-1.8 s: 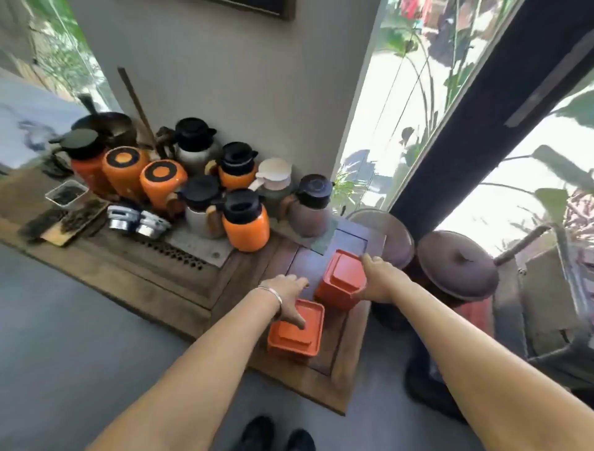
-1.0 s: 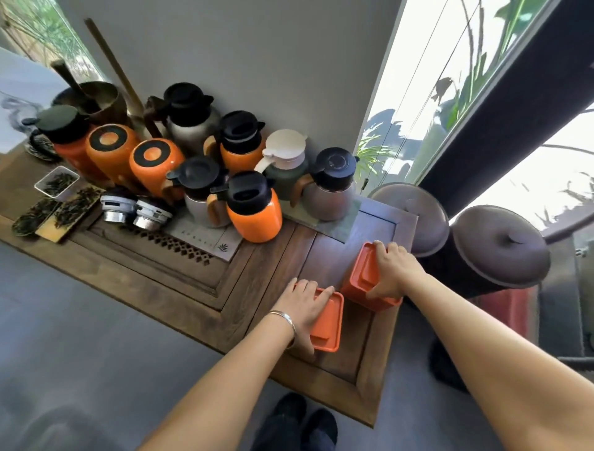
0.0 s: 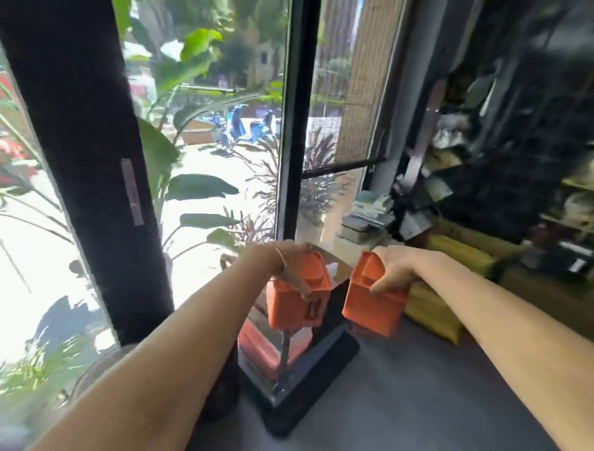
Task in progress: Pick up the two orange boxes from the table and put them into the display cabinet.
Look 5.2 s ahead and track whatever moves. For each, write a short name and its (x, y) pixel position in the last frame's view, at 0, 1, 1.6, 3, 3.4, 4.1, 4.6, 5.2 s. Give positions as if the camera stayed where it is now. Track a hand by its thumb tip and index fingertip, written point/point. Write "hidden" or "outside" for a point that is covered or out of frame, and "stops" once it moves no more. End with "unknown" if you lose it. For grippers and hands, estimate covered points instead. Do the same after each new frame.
orange square tea tin: (299, 295) outside outside outside outside outside outside outside
orange square tea tin: (375, 297) outside outside outside outside outside outside outside
left hand: (309, 298)/(310, 254) outside outside outside outside outside outside outside
right hand: (367, 293)/(369, 266) outside outside outside outside outside outside outside

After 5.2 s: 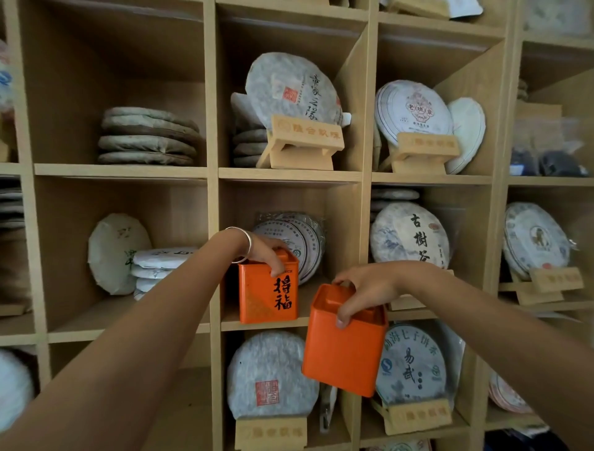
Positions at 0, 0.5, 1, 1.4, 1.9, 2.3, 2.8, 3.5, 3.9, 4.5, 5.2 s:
orange square tea tin: (344, 341) (339, 334) (345, 323) (344, 322) (353, 304) (352, 309) (332, 302) (348, 297) (343, 288) (333, 284) (328, 288)
left hand: (275, 276)/(288, 254) (294, 266)/(300, 224) (368, 364)/(303, 264) (366, 339)/(290, 263) (335, 317)/(327, 277) (352, 305)/(302, 262) (336, 301)/(292, 256) (359, 309)/(298, 269) (358, 294)/(313, 261) (339, 295)/(304, 262) (312, 310)/(296, 292)
right hand: (335, 323)/(329, 293) (332, 314)/(324, 288) (324, 301)/(337, 291) (302, 274)/(325, 288) (395, 299)/(352, 288) (362, 327)/(373, 273) (387, 324)/(372, 280) (339, 346)/(372, 279) (318, 332)/(373, 278) (315, 316)/(361, 284) (327, 306)/(357, 285)

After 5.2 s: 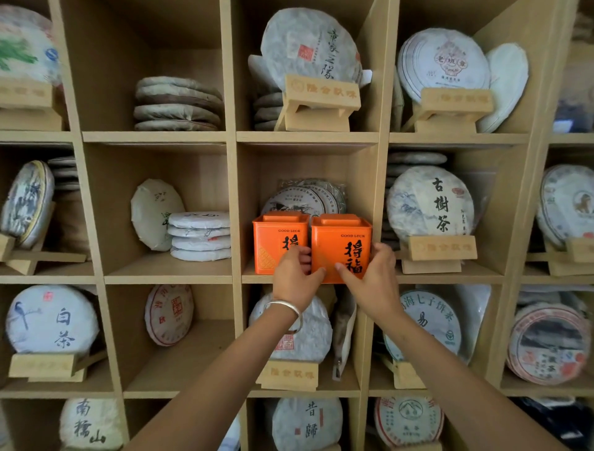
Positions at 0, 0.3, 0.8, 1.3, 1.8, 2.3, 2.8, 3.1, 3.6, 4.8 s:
left hand: (324, 267)/(310, 251) (325, 278)/(311, 267) (318, 270)/(312, 266) (316, 268)/(312, 265) (315, 272)/(311, 265) (325, 285)/(321, 276) (322, 280)/(318, 270) (302, 264)/(296, 253) (271, 250)/(267, 219) (270, 247)/(272, 217)
right hand: (338, 265)/(370, 247) (349, 274)/(367, 267) (352, 271)/(366, 271) (354, 273)/(364, 275) (356, 273)/(367, 269) (351, 282)/(353, 276) (354, 274)/(356, 272) (337, 276)/(340, 273) (288, 272)/(290, 263) (299, 270)/(295, 262)

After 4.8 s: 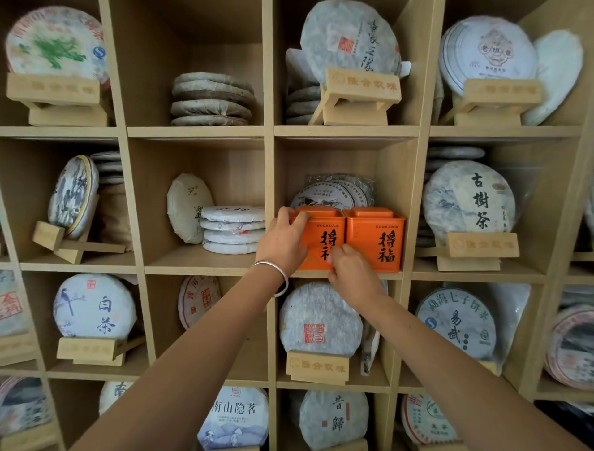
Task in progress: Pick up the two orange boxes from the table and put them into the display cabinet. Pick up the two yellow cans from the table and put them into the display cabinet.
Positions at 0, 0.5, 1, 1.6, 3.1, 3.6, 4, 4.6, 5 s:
left hand: (304, 242)/(306, 212) (298, 270)/(290, 256) (371, 340)/(364, 329) outside unknown
right hand: (333, 265)/(329, 257) (345, 286)/(346, 281) (412, 331)/(415, 318) unknown

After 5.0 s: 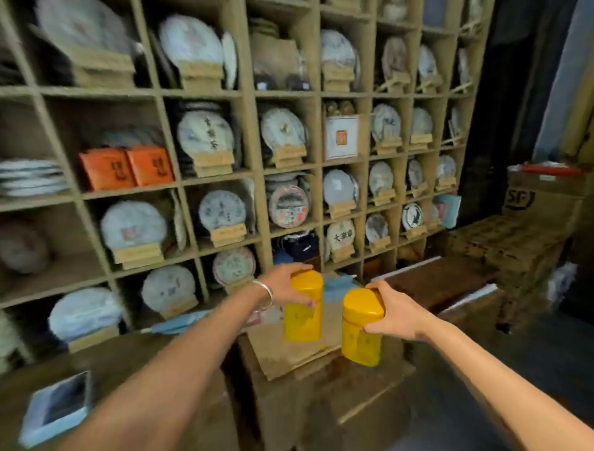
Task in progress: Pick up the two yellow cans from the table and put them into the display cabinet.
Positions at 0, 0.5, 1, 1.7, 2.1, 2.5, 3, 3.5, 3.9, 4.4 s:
yellow tea can: (303, 306) (56, 270) outside outside outside outside outside outside stops
yellow tea can: (363, 326) (115, 273) (36, 218) (17, 180) (15, 180) (11, 180) (2, 178) stops
left hand: (316, 305)/(313, 265) (64, 259)/(56, 225) outside outside outside outside outside outside outside outside
right hand: (359, 331)/(364, 287) (106, 273)/(121, 237) (28, 214)/(31, 185) (3, 174)/(10, 152) (4, 173)/(15, 153) outside/(20, 146) (6, 193)/(22, 175) stops

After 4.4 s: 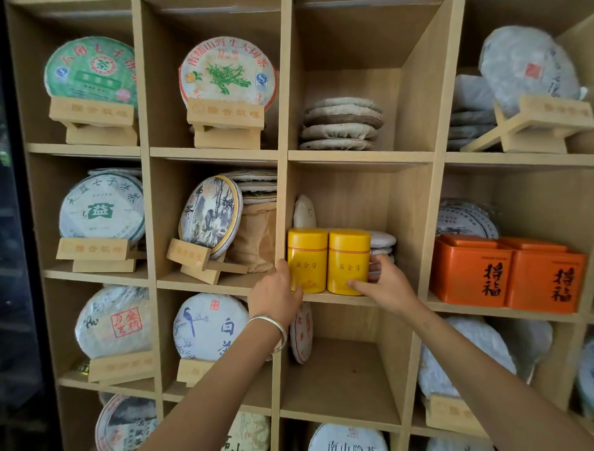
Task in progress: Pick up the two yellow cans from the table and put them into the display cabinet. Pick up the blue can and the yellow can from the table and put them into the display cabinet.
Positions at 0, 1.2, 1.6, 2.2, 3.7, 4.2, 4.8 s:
left hand: (299, 279)/(286, 269) (333, 293)/(325, 289) (419, 374)/(411, 367) unknown
right hand: (346, 282)/(363, 259) (347, 292)/(362, 265) (431, 356)/(430, 327) unknown

